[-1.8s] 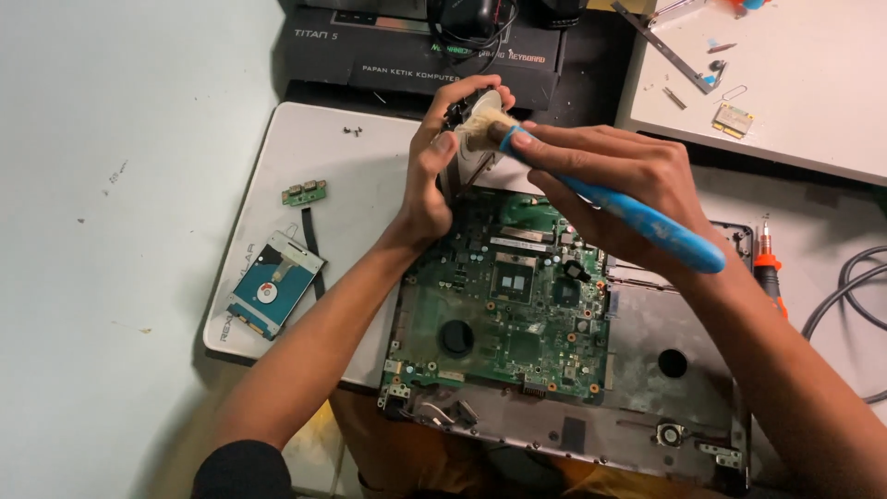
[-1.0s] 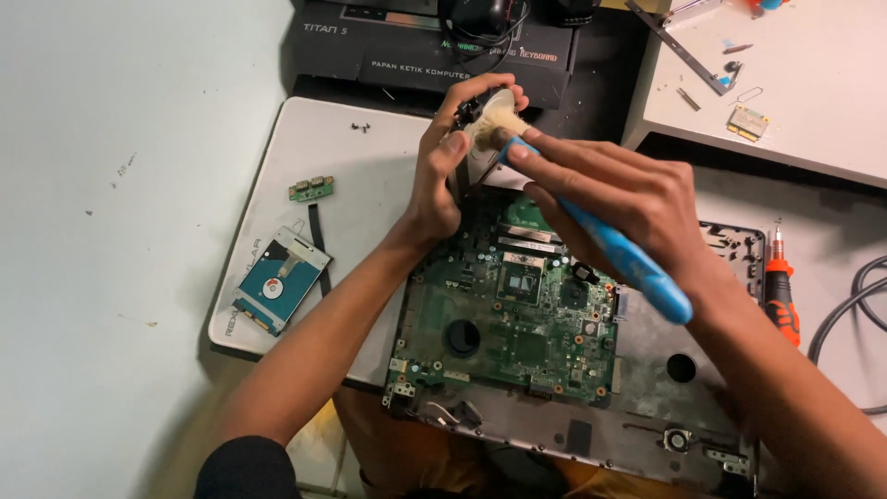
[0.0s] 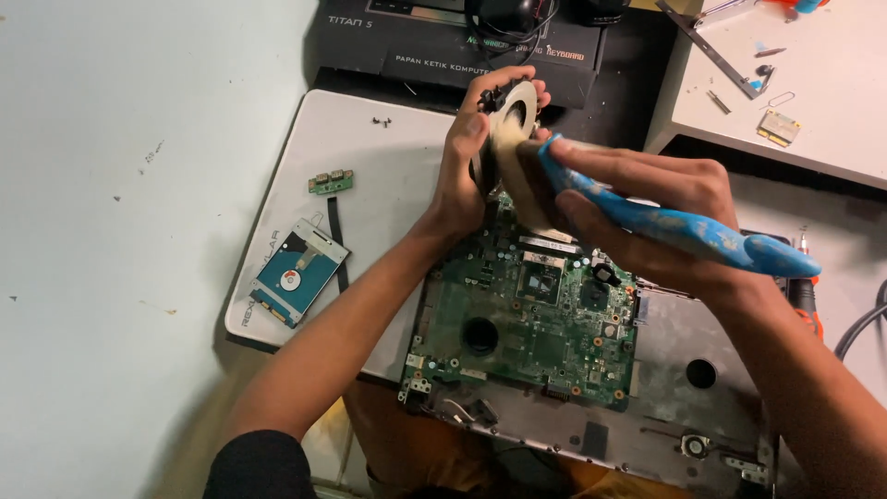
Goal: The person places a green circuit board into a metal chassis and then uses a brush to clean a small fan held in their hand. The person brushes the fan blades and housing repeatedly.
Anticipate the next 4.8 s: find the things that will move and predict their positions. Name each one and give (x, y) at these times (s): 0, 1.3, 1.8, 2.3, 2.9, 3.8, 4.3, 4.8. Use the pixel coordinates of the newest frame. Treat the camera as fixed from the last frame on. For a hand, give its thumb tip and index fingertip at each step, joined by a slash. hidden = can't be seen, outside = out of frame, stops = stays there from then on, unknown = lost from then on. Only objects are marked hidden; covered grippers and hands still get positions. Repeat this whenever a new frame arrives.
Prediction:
blue-handled paintbrush: (617, 209) (683, 161) (642, 203) (585, 262) (661, 187) (672, 195) (659, 190) (634, 199)
small laptop cooling fan: (507, 126) (511, 127) (520, 127) (516, 131) (510, 129) (521, 134) (523, 141) (514, 135)
left hand: (486, 118)/(528, 74) (474, 115)/(540, 73) (455, 99)/(543, 82) (462, 97)/(541, 83) (474, 112)/(535, 75) (511, 148)/(555, 92) (503, 148)/(552, 95) (496, 143)/(543, 87)
right hand: (579, 183)/(578, 134) (617, 146)/(621, 107) (581, 205)/(577, 161) (540, 238)/(531, 196) (609, 168)/(605, 131) (603, 175)/(596, 141) (595, 178)/(590, 137) (583, 179)/(578, 131)

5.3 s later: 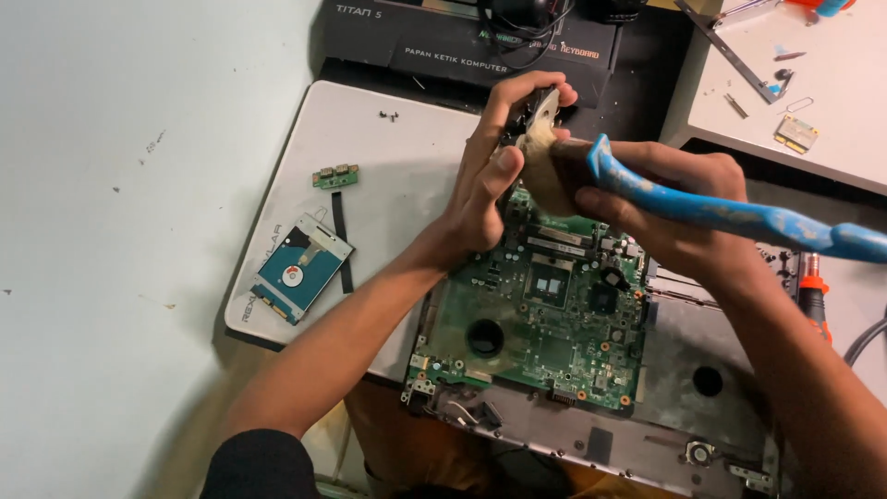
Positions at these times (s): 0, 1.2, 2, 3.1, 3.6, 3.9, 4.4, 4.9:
blue-handled paintbrush: (672, 201) (626, 224) (641, 221) (636, 230) (664, 203) (646, 223) (670, 198) (636, 234)
left hand: (515, 147)/(559, 83) (513, 146)/(556, 88) (515, 142)/(562, 89) (515, 143)/(567, 90) (522, 143)/(571, 93) (520, 144)/(568, 91) (526, 150)/(578, 96) (520, 145)/(572, 92)
right hand: (584, 195)/(587, 147) (564, 205)/(563, 161) (570, 202)/(570, 150) (577, 198)/(578, 155) (582, 192)/(582, 149) (574, 199)/(578, 155) (590, 187)/(591, 146) (572, 193)/(583, 143)

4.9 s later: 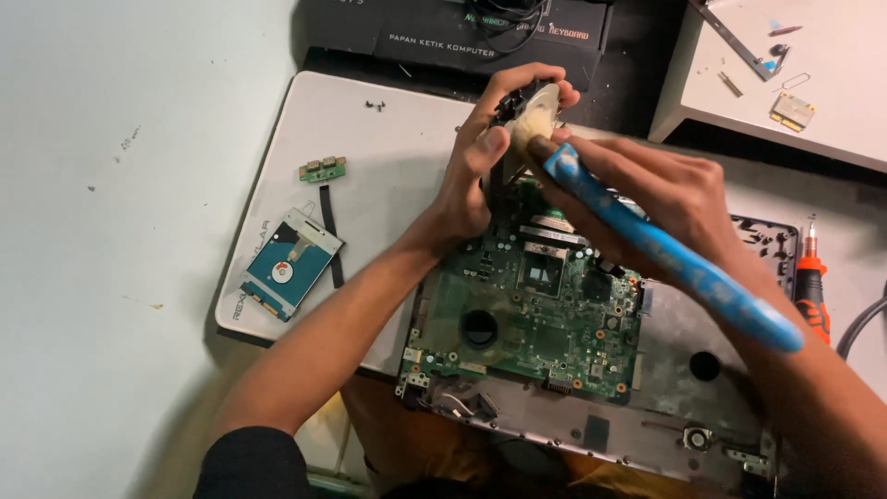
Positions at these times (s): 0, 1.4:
blue-handled paintbrush: (626, 220) (645, 191)

